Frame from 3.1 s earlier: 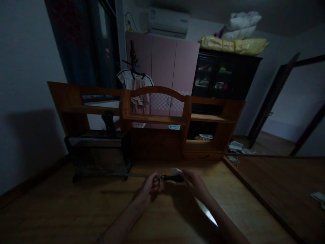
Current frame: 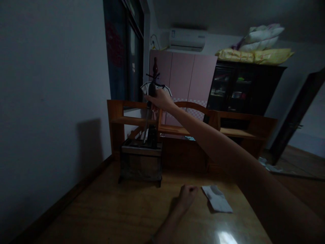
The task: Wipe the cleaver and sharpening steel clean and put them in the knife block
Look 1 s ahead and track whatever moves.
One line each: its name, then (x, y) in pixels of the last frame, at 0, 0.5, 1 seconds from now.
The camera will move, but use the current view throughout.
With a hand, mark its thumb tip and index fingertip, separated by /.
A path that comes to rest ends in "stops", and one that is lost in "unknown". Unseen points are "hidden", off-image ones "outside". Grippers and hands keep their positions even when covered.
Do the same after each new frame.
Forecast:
sharpening steel with black handle: (149, 113) (141, 129) hidden
right hand: (145, 96)/(151, 106) (140, 131)/(144, 123) (143, 138)/(142, 131)

